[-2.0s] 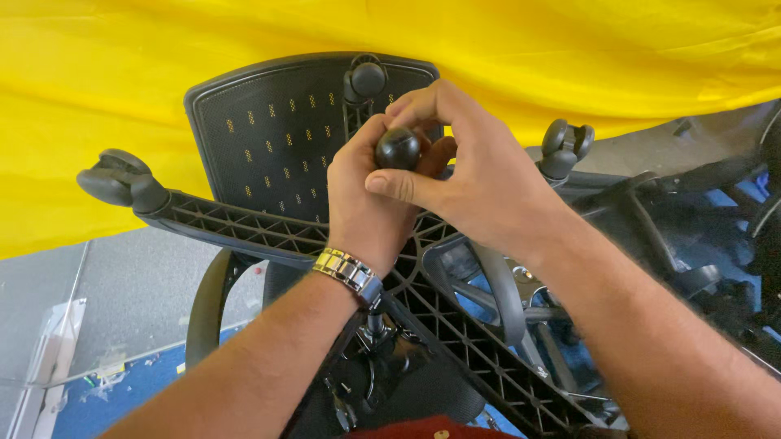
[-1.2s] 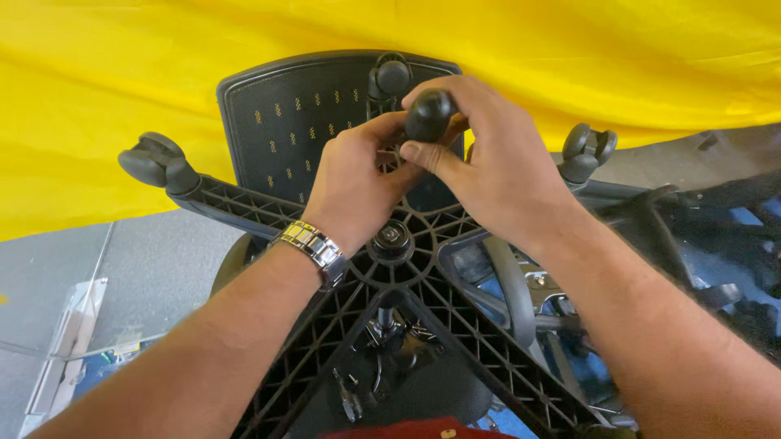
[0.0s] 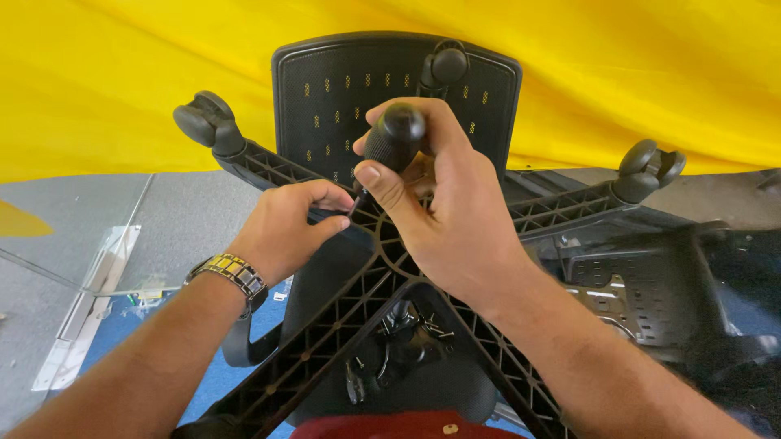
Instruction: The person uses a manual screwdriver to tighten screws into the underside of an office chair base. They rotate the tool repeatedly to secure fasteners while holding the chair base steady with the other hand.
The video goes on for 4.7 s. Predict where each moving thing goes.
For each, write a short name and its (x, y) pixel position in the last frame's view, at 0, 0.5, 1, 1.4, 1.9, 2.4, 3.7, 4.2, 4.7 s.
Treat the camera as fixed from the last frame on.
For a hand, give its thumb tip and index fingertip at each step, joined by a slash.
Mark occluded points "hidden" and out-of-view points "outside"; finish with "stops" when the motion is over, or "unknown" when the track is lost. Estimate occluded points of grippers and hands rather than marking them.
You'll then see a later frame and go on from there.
black-handled screwdriver: (389, 145) (399, 142) (390, 136) (383, 145) (415, 146) (414, 137) (415, 145) (400, 135) (391, 142)
left hand: (346, 221)/(347, 205) (406, 191)/(397, 154) (409, 168)/(401, 145) (424, 169)/(414, 155) (401, 189)/(395, 139) (404, 183)/(374, 146) (394, 193)/(388, 144) (393, 189)/(385, 146) (385, 194)/(372, 148)
right hand: (360, 167)/(377, 120) (357, 181)/(395, 119) (365, 180)/(408, 133) (377, 189)/(371, 114) (392, 181)/(396, 109) (380, 160)/(421, 123) (390, 184)/(389, 127) (394, 178)/(394, 120) (380, 187)/(389, 128)

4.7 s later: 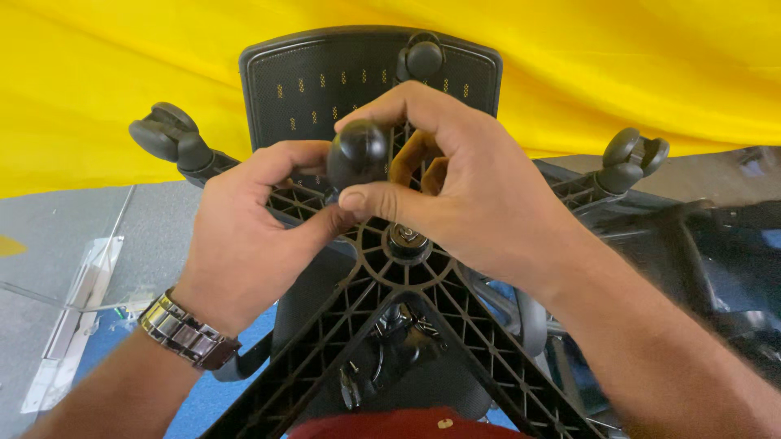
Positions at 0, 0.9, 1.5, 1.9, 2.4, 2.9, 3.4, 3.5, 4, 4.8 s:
black-handled screwdriver: (358, 157) (363, 154) (346, 164) (355, 154) (355, 160) (344, 151) (342, 142) (334, 142) (325, 152) (321, 132)
left hand: (356, 211)/(339, 162) (363, 210)/(344, 164) (344, 211)/(333, 165) (351, 215)/(327, 162) (347, 209)/(339, 165) (346, 197)/(334, 157) (348, 191)/(331, 153) (344, 189)/(330, 153) (332, 198)/(320, 144) (330, 175)/(315, 125)
right hand: (345, 210)/(354, 143) (351, 199)/(348, 130) (309, 208)/(342, 135) (302, 199)/(350, 135) (302, 205)/(322, 126) (304, 197)/(315, 122) (309, 175)/(331, 109) (318, 183)/(330, 119) (291, 176)/(285, 107) (286, 161)/(298, 94)

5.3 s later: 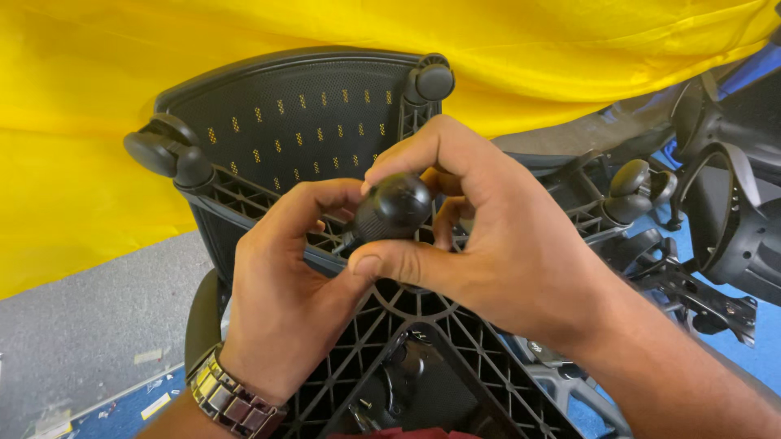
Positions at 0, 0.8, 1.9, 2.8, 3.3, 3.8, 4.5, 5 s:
black-handled screwdriver: (388, 212) (376, 189) (389, 196) (357, 143) (373, 118) (338, 187) (312, 130) (308, 149)
left hand: (383, 252)/(357, 194) (359, 241)/(350, 188) (379, 260)/(363, 202) (272, 239)/(278, 205) (289, 235)/(291, 203) (298, 260)/(281, 198) (305, 226)/(285, 217) (307, 219)/(287, 174)
right hand: (356, 256)/(370, 174) (354, 246)/(357, 172) (358, 254)/(365, 191) (320, 169)/(332, 109) (332, 184)/(352, 121) (308, 226)/(314, 172) (274, 183)/(282, 111) (268, 210)/(315, 158)

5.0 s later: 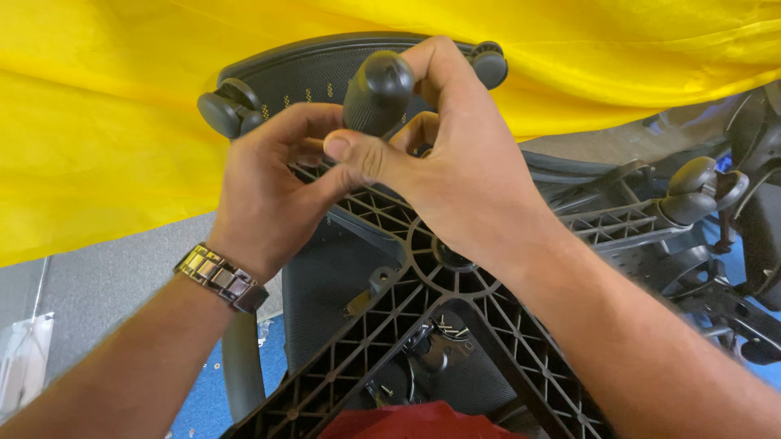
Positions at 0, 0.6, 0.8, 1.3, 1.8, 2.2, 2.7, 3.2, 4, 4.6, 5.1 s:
black-handled screwdriver: (375, 100) (370, 140) (372, 142) (378, 136) (384, 147) (380, 161) (377, 144) (379, 141) (378, 157) (376, 149) (372, 146)
left hand: (364, 175)/(348, 132) (357, 187)/(344, 148) (362, 190)/(347, 153) (370, 188)/(354, 152) (359, 190)/(350, 146) (359, 197)/(348, 150) (356, 186)/(351, 140) (352, 185)/(343, 140) (362, 196)/(346, 148) (362, 188)/(352, 147) (368, 191)/(357, 148)
right hand: (339, 149)/(384, 104) (340, 187)/(349, 110) (365, 191)/(345, 120) (368, 179)/(351, 109) (359, 186)/(366, 122) (345, 202)/(351, 138) (349, 185)/(357, 125) (336, 183)/(361, 113) (352, 197)/(353, 130) (359, 184)/(358, 116) (364, 185)/(359, 111)

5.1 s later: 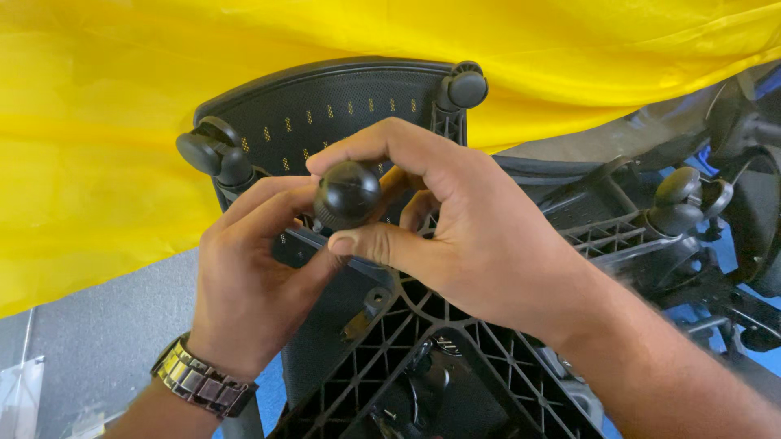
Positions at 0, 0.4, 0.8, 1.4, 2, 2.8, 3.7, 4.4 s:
black-handled screwdriver: (345, 198) (350, 207) (359, 209) (358, 200) (350, 207) (360, 198) (371, 208) (335, 205)
left hand: (348, 238)/(332, 196) (342, 242)/(330, 201) (343, 240)/(330, 200) (346, 235)/(323, 195) (352, 242)/(332, 195) (352, 239)/(332, 194) (352, 237)/(334, 195) (332, 233)/(322, 192)
right hand: (337, 247)/(327, 169) (341, 254)/(316, 183) (353, 256)/(321, 187) (349, 240)/(326, 184) (328, 258)/(320, 190) (322, 253)/(343, 175) (336, 261)/(334, 187) (296, 255)/(323, 175)

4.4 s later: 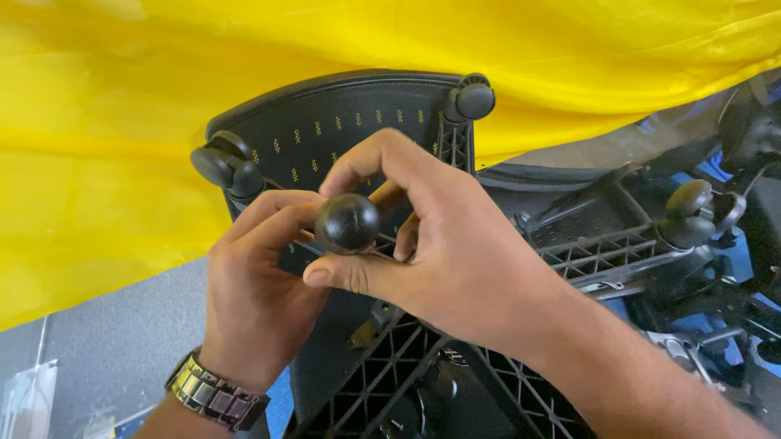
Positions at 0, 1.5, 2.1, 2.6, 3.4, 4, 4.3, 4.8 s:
black-handled screwdriver: (347, 226) (353, 204) (357, 203) (352, 201) (349, 199) (361, 199) stops
left hand: (343, 251)/(334, 211) (345, 238)/(341, 191) (350, 239)/(339, 196) (350, 237)/(341, 196) (352, 240)/(338, 201) (345, 237)/(341, 196) (350, 239)/(340, 197) (344, 233)/(334, 197)
right hand: (310, 278)/(335, 197) (331, 258)/(335, 181) (325, 254)/(333, 182) (330, 254)/(327, 185) (319, 253)/(306, 181) (335, 252)/(326, 177) (315, 258)/(341, 181) (321, 253)/(343, 182)

